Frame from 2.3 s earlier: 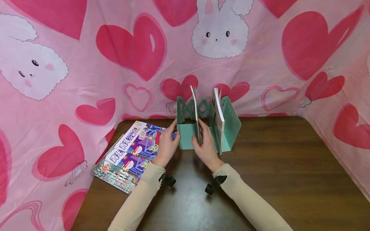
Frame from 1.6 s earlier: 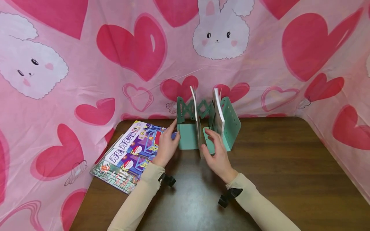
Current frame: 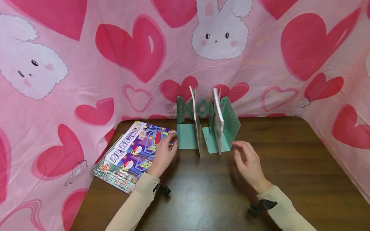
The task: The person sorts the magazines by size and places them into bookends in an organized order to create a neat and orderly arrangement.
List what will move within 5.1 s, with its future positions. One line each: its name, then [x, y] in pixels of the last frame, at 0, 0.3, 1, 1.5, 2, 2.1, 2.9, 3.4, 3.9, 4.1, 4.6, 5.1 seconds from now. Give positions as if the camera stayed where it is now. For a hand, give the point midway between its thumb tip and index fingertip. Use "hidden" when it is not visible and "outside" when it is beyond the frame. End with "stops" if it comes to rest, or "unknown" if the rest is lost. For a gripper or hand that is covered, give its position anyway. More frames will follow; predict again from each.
left hand: [178, 138] [178, 144] [181, 151] [182, 154] [180, 155] [180, 155] [177, 156] [161, 152] [137, 146] [131, 146] [129, 151] [124, 148]
right hand: [235, 148] [237, 149] [241, 127] [236, 123] [237, 121] [237, 121] [236, 124] [237, 128] stops

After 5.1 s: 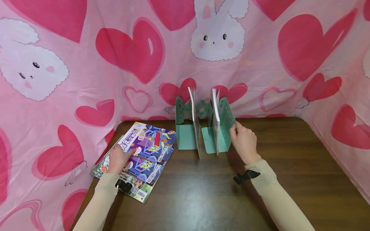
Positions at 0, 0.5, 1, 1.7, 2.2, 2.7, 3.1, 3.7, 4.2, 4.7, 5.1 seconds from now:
purple illustrated magazine: [146, 142] [146, 142] [145, 141] [144, 140] [143, 140] [142, 141] [141, 140] [140, 138] [140, 136] [142, 136] [144, 137]
left hand: [124, 149] [122, 145] [116, 143] [125, 137] [131, 140] [132, 138] [130, 136] [129, 133] [132, 131] [135, 130] [138, 132]

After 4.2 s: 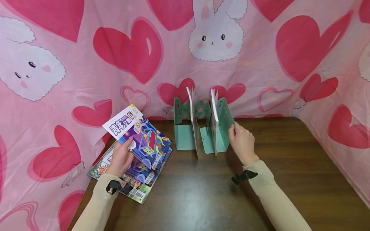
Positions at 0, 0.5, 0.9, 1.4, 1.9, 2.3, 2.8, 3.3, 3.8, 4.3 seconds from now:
purple illustrated magazine: [138, 136] [140, 136] [142, 137] [147, 139] [155, 145] [164, 149] [173, 153] [180, 156] [189, 153] [196, 144]
left hand: [130, 131] [134, 131] [136, 133] [141, 136] [151, 144] [162, 150] [172, 157] [179, 162] [188, 159] [197, 151]

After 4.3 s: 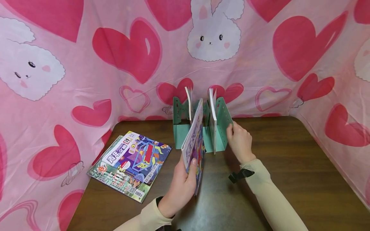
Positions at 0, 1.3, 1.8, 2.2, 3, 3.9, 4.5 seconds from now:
purple illustrated magazine: [195, 142] [204, 119] [204, 116] [203, 116] [202, 116] [200, 118] [196, 121]
left hand: [196, 149] [205, 127] [206, 124] [205, 123] [203, 120] [204, 129] [203, 142]

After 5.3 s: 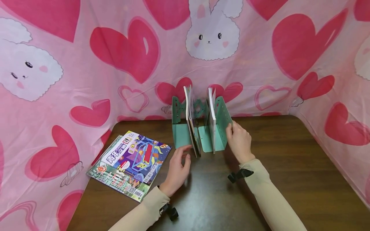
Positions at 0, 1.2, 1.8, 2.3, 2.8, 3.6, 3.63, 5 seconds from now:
left hand: [190, 151] [141, 149] [119, 154] [116, 158] [112, 156] [106, 156] [106, 156] [123, 150]

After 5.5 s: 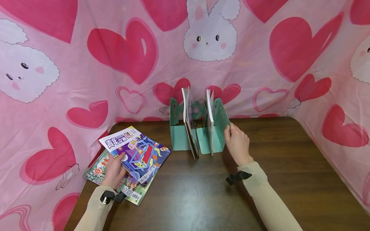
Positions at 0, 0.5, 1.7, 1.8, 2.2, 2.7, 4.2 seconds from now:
purple illustrated magazine: [136, 155] [135, 153] [135, 145] [135, 145] [136, 146] [141, 151] [182, 154]
left hand: [119, 147] [120, 146] [126, 140] [125, 140] [128, 142] [135, 149] [178, 160]

